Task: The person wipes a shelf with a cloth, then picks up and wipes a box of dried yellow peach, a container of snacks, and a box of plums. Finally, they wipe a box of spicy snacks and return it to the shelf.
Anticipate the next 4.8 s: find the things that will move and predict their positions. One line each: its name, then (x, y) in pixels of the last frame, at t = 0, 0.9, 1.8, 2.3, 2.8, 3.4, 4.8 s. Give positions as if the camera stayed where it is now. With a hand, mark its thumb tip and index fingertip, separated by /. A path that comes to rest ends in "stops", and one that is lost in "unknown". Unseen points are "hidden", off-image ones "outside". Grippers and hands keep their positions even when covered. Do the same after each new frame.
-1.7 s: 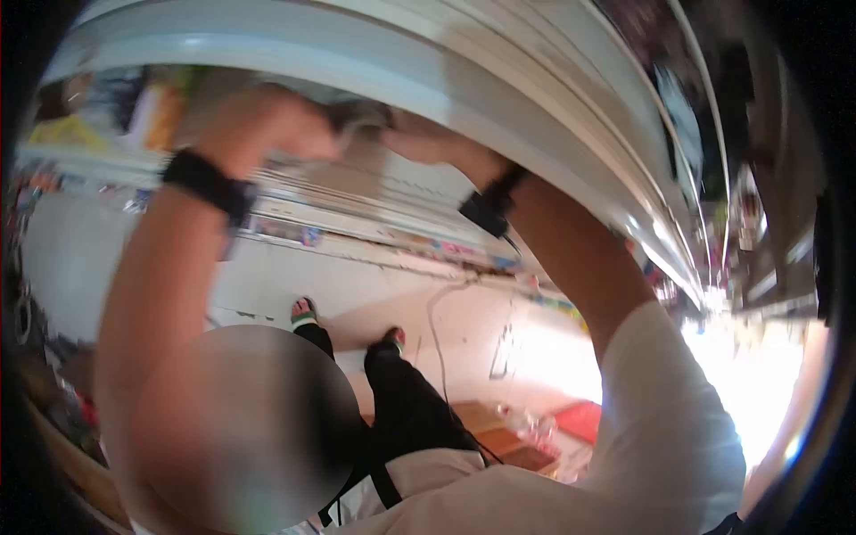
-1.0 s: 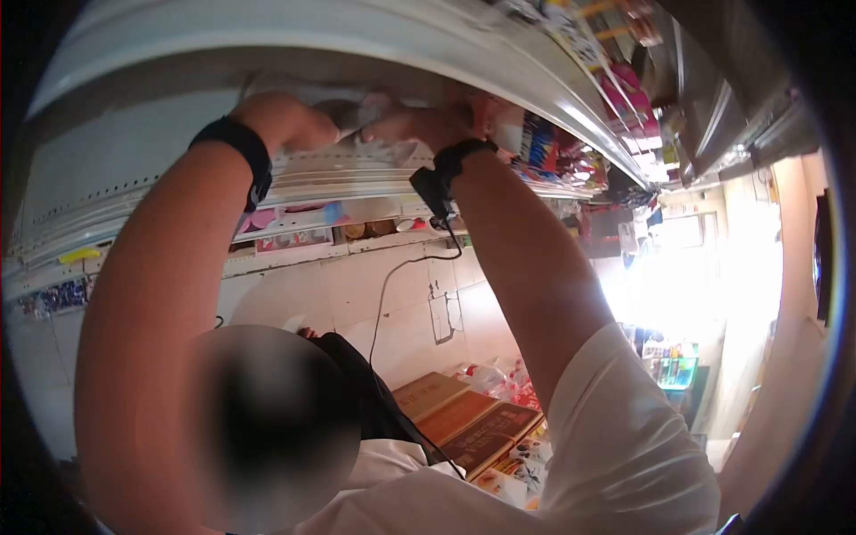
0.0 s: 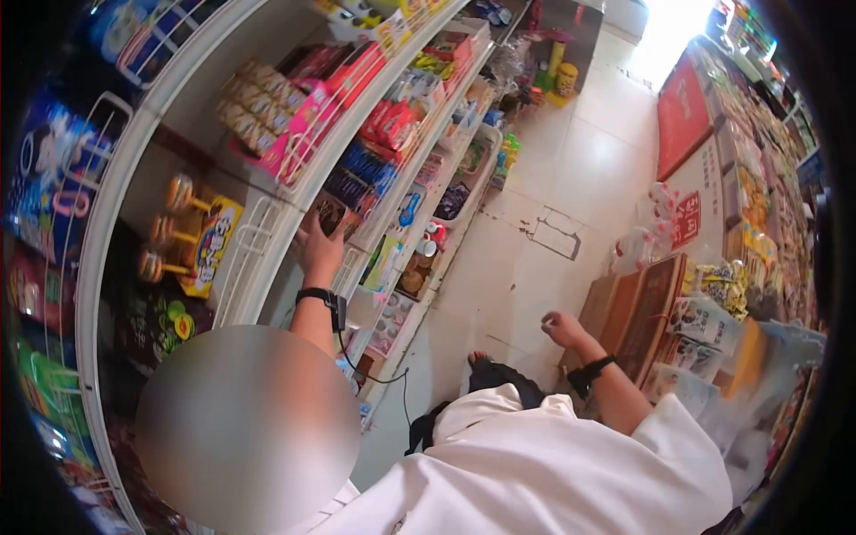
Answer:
left hand: (337, 229)/(309, 210) (371, 214)/(366, 201) (385, 210)/(365, 188) (347, 149)/(327, 134) (331, 158)/(323, 152) (348, 150)/(336, 145) (332, 269)/(306, 262)
right hand: (544, 333)/(545, 327) (534, 342)/(532, 343) (415, 166)/(403, 157) (436, 193)/(425, 192) (549, 182)/(545, 186) (529, 187)/(527, 190) (525, 224)/(525, 227)

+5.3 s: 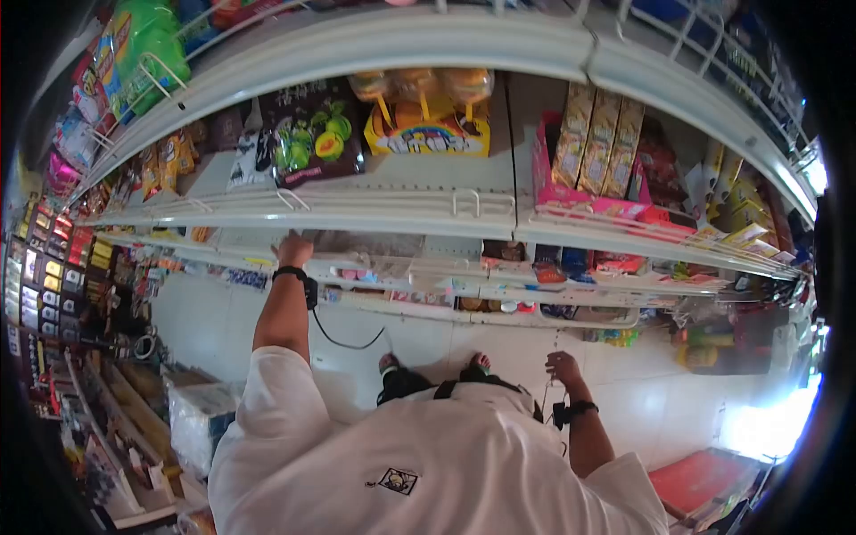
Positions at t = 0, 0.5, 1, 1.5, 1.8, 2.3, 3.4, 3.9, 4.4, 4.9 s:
gray cleaning cloth: (368, 245) (356, 247) (235, 278) (219, 336) (228, 335) (259, 339) (102, 326) (79, 334) (66, 344) (243, 345)
left hand: (309, 243)/(297, 233) (301, 218)/(306, 211) (180, 276)/(189, 261) (193, 355)/(209, 340) (205, 346)/(209, 333) (240, 373)/(232, 346) (104, 335)/(94, 318) (80, 319)/(71, 313) (65, 331)/(60, 330) (220, 365)/(216, 352)
right hand: (550, 360)/(546, 359) (407, 343)/(414, 324) (236, 297)/(241, 286) (191, 307)/(196, 318) (211, 321)/(217, 321) (249, 340)/(240, 334) (116, 302)/(106, 286) (91, 273)/(77, 281) (72, 270)/(58, 296) (248, 333)/(236, 313)

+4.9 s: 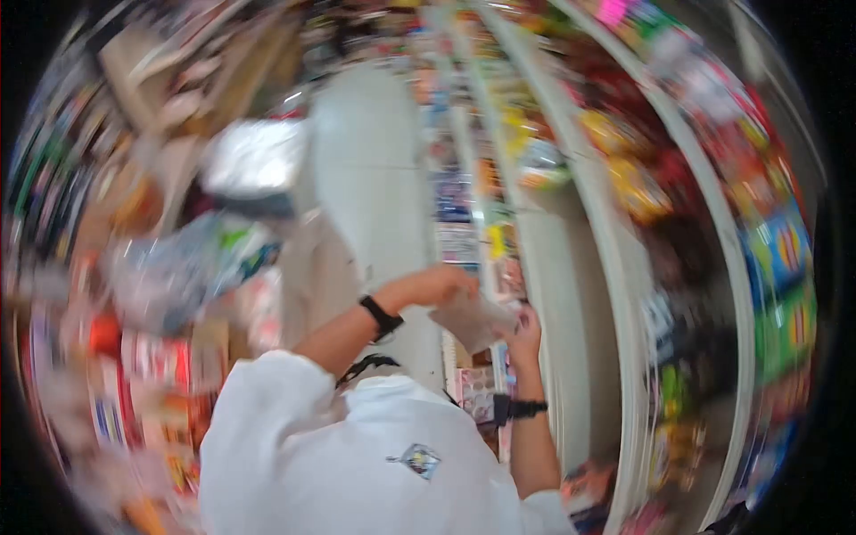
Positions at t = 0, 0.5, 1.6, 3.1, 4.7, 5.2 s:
gray cleaning cloth: (475, 320) (474, 400) (410, 457) (397, 503) hidden hidden
white box of dried yellow peach: hidden (211, 518) (211, 518) (215, 523) (366, 523) (455, 511)
left hand: (450, 297)/(472, 298) (359, 384)/(357, 374) unknown
right hand: (494, 327)/(513, 309) (480, 401)/(480, 397) (420, 453)/(415, 442) (388, 504)/(387, 491) (446, 487)/(409, 494) (525, 487)/(512, 488)

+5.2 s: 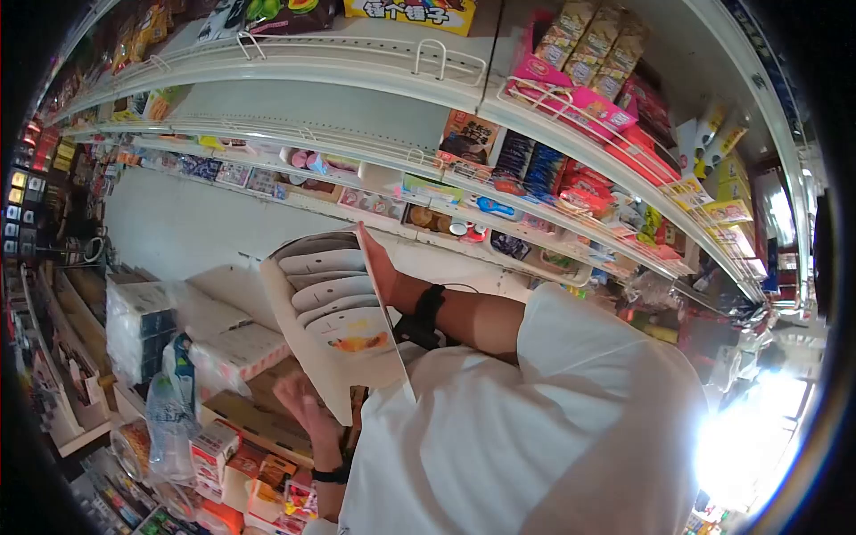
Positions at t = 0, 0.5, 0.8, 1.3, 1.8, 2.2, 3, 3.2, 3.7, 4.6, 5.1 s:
gray cleaning cloth: hidden hidden (270, 151) (134, 191) (98, 181) (85, 234) (136, 188) (159, 240) (156, 259) (204, 286) (292, 169)
white box of dried yellow peach: (337, 321) (269, 260) (234, 252) (163, 233) (140, 207) (116, 195) (135, 204) (132, 207) (124, 233) (152, 175) (173, 218)
left hand: (321, 388)/(302, 373) (228, 330)/(258, 298) (171, 322)/(195, 290) (107, 276)/(133, 242) (86, 264)/(106, 228) (77, 247)/(97, 210) (83, 256)/(103, 224) (82, 258)/(96, 227) (94, 261)/(99, 240) (97, 184)/(110, 155) (118, 224)/(133, 190)
right hand: (359, 223)/(337, 244) (297, 170)/(272, 192) (263, 156)/(266, 150) (141, 241)/(123, 205) (100, 224)/(87, 187) (91, 294)/(85, 266) (135, 182)/(136, 170) (150, 220)/(148, 214) (152, 235)/(148, 231) (199, 224)/(189, 219) (318, 156)/(291, 137)

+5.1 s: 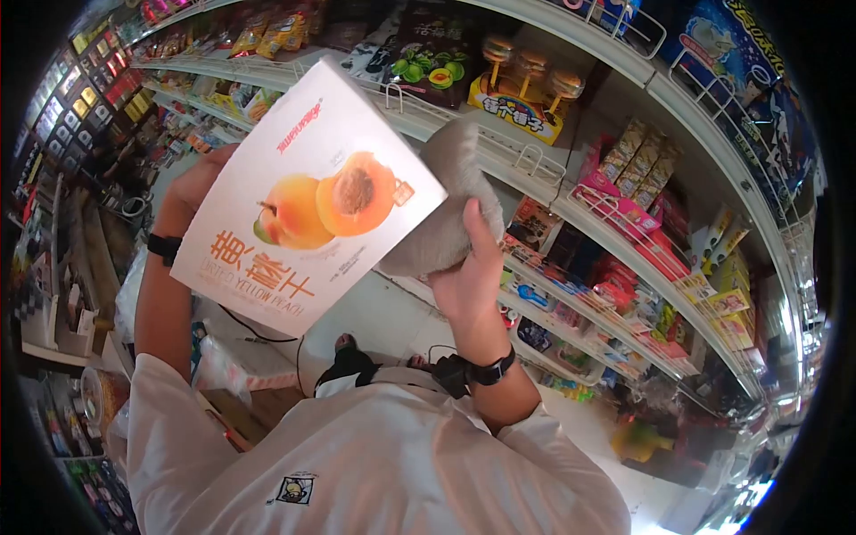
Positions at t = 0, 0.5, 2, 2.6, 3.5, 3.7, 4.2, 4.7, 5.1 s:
gray cleaning cloth: (448, 203) (430, 196) (484, 245) (463, 252) (442, 248) (448, 244) (425, 263) (454, 285) (464, 293)
white box of dried yellow peach: (305, 203) (323, 267) (422, 264) (376, 236) (362, 230) (366, 229) (356, 217) (393, 250) (400, 258)
left hand: (259, 180)/(280, 162) (280, 227)/(292, 214) (366, 279)/(371, 259) (362, 264)/(353, 241) (375, 268)/(366, 245) (367, 264)/(359, 242) (353, 247)/(350, 228) (385, 283)/(373, 265) (390, 298)/(386, 283)
right hand: (476, 201)/(449, 183) (422, 170)/(413, 160) (495, 247)/(464, 236) (437, 277)/(454, 243) (413, 275)/(425, 233) (417, 279)/(428, 240) (427, 301)/(428, 271) (458, 256)/(464, 243) (451, 283)/(471, 252)

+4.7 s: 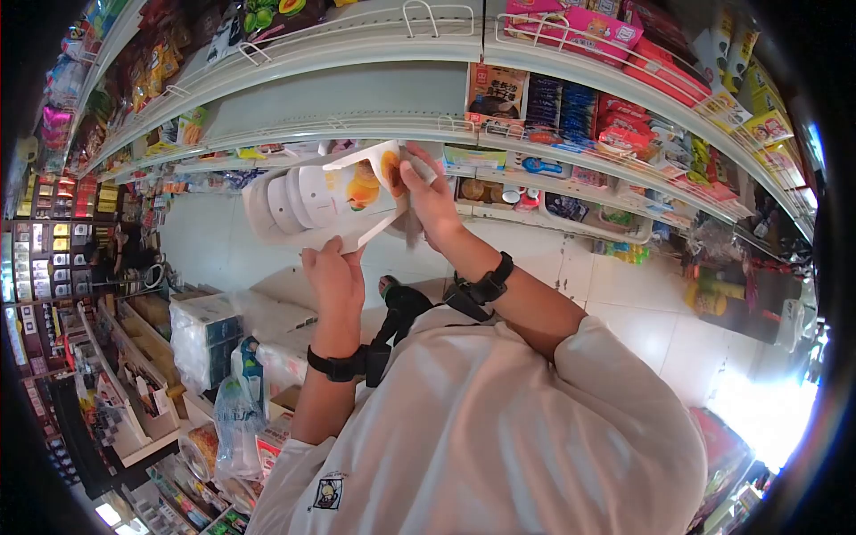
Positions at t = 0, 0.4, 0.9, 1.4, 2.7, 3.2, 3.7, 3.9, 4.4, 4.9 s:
gray cleaning cloth: (415, 201) (434, 204) (523, 257) (548, 272) (507, 271) (523, 249) (488, 320) (535, 313) (621, 285) (564, 346)
white box of dried yellow peach: (328, 198) (342, 200) (417, 245) (467, 250) (472, 195) (451, 204) (474, 183) (503, 218) (519, 260) (555, 195)
left hand: (336, 236)/(321, 222) (340, 253)/(338, 236) (354, 278)/(344, 250) (425, 262)/(434, 236) (413, 165)/(469, 181) (383, 167)/(447, 183) (405, 149)/(465, 161) (427, 172)/(491, 188) (452, 191)/(513, 222) (501, 166)/(547, 180)
right hand: (401, 169)/(407, 149) (409, 200)/(423, 154) (510, 217)/(495, 185) (551, 215)/(554, 211) (468, 289)/(504, 255) (472, 258)/(515, 224) (435, 349)/(466, 311) (488, 326)/(531, 296) (600, 287)/(629, 265) (507, 363)/(556, 331)

